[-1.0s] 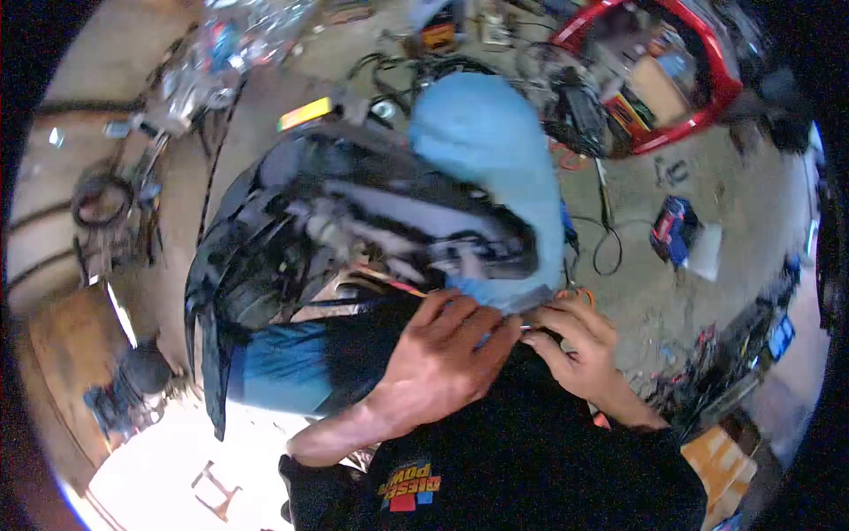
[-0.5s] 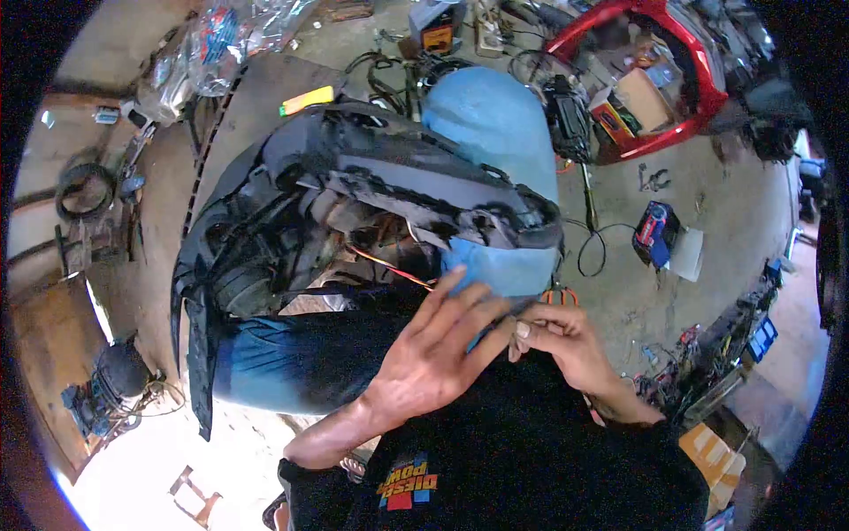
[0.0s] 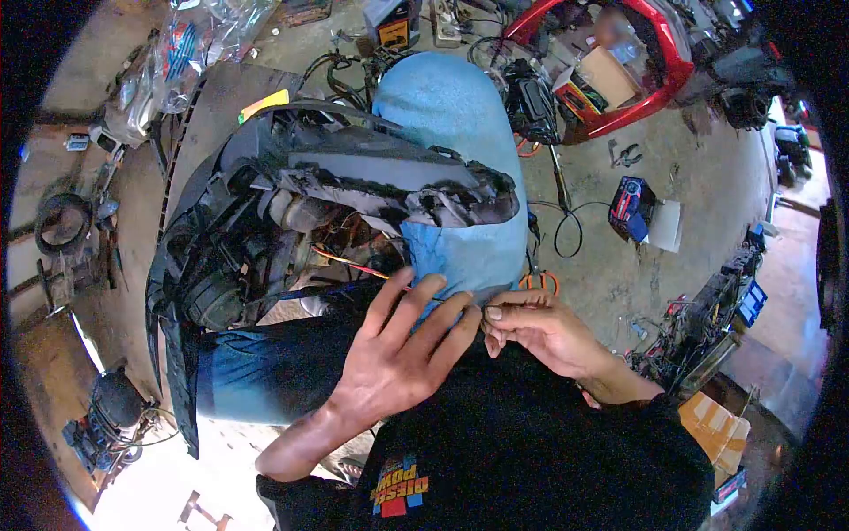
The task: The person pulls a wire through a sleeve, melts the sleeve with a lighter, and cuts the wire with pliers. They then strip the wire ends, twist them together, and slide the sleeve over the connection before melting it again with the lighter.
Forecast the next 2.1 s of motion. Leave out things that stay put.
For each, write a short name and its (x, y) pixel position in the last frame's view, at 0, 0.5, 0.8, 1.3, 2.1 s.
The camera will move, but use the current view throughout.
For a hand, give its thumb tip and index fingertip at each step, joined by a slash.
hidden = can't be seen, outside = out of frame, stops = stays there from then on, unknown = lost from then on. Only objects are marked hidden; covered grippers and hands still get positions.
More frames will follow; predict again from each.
red and yellow wire: (374, 273) (383, 276) (378, 272) (381, 269) (398, 274)
left hand: (448, 342)/(467, 311) (464, 324)/(476, 295) (482, 312)/(484, 298) (479, 313)/(492, 290) (472, 325)/(483, 309)
right hand: (498, 311)/(488, 328) (498, 318)/(501, 301) (499, 313)/(506, 299) (512, 300)/(517, 287) (544, 265)/(534, 274)

